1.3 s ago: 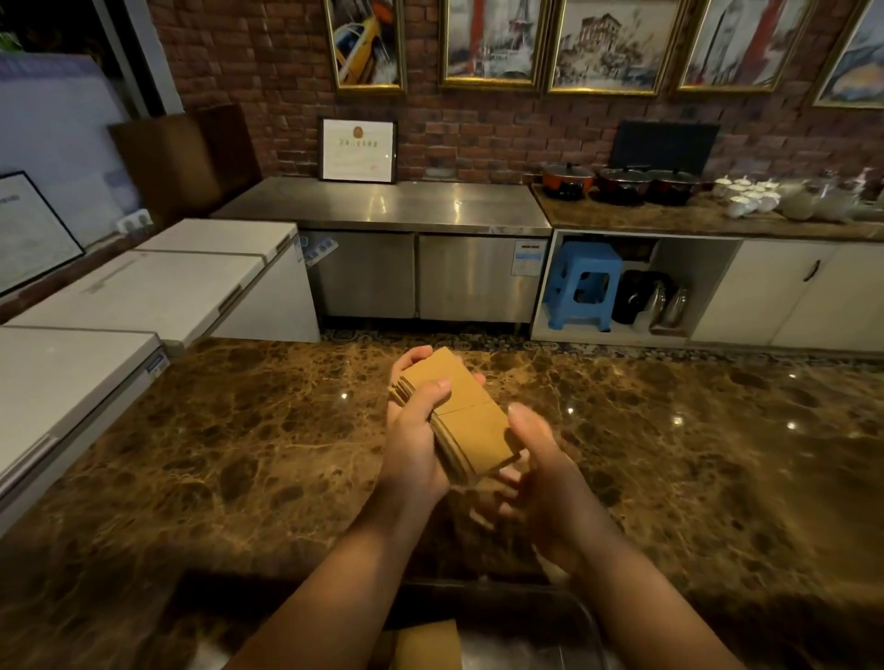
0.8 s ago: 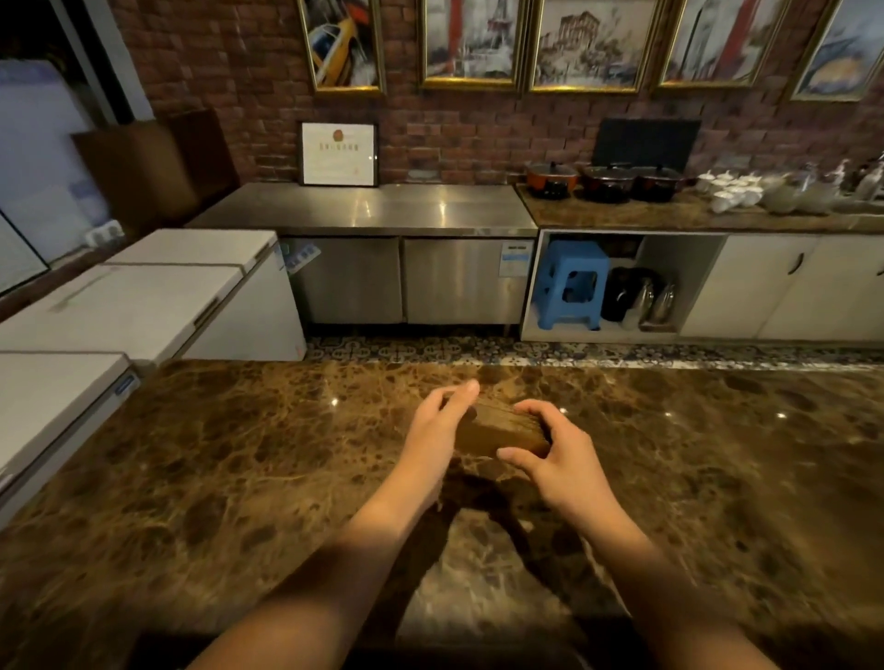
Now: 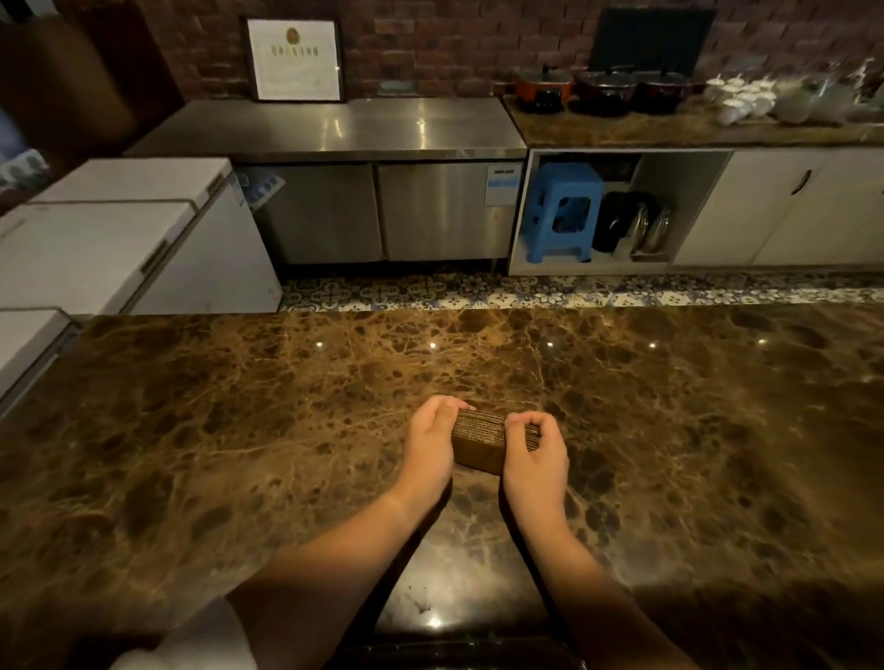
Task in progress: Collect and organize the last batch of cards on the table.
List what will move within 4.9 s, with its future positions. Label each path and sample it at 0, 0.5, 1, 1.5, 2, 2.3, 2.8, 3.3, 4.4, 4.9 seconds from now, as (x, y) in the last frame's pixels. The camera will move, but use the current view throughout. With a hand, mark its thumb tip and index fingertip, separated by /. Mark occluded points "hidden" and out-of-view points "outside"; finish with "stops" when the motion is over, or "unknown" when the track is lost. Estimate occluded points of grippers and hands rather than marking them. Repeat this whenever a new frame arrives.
stack of brown cardboard cards: (488, 441) (490, 441) (474, 465) (473, 463) (476, 462) (475, 454) (397, 553) outside (438, 590) (455, 588)
single brown cardboard card: hidden hidden hidden hidden hidden hidden hidden hidden (361, 569) (307, 444)
left hand: (449, 405)/(471, 414) (452, 399)/(471, 415) (444, 420)/(459, 426) (431, 419)/(457, 423) (428, 420)/(453, 430) (447, 399)/(450, 398) (414, 589)/(373, 488) outside/(394, 643) (337, 473)/(346, 519) (197, 398)/(225, 394)
right hand: (513, 416)/(510, 423) (480, 463)/(505, 422) (499, 438)/(482, 446) (515, 440)/(504, 420) (472, 467)/(487, 439) (472, 475)/(488, 435) (403, 625)/(420, 536) outside/(400, 636) (453, 629)/(414, 550) (483, 642)/(450, 551)

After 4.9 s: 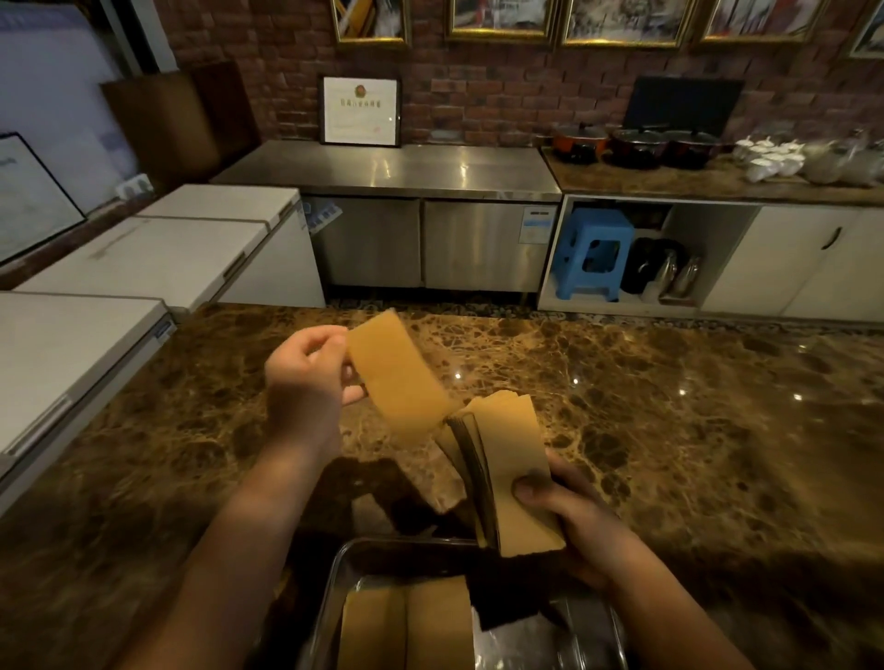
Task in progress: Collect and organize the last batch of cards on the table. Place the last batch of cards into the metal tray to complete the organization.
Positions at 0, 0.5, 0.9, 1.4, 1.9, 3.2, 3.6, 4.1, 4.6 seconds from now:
stack of brown cardboard cards: (504, 470) (467, 414) (510, 395) (523, 441) (530, 442) (494, 543) (522, 634) (503, 663) (508, 665)
single brown cardboard card: (399, 376) (421, 418) hidden hidden hidden hidden hidden hidden hidden
left hand: (332, 333)/(350, 333) (392, 337)/(444, 327) (466, 333)/(474, 318) (509, 394)/(519, 410) (503, 398)/(515, 417) (438, 521)/(385, 416) (327, 624)/(325, 559) (316, 611)/(344, 542) (342, 606)/(360, 549)
right hand: (524, 499)/(500, 451) (484, 425)/(463, 404) (504, 412)/(508, 357) (533, 425)/(538, 415) (521, 464)/(538, 427) (482, 576)/(483, 491) (505, 666)/(529, 572) outside/(503, 642) (490, 657)/(514, 616)

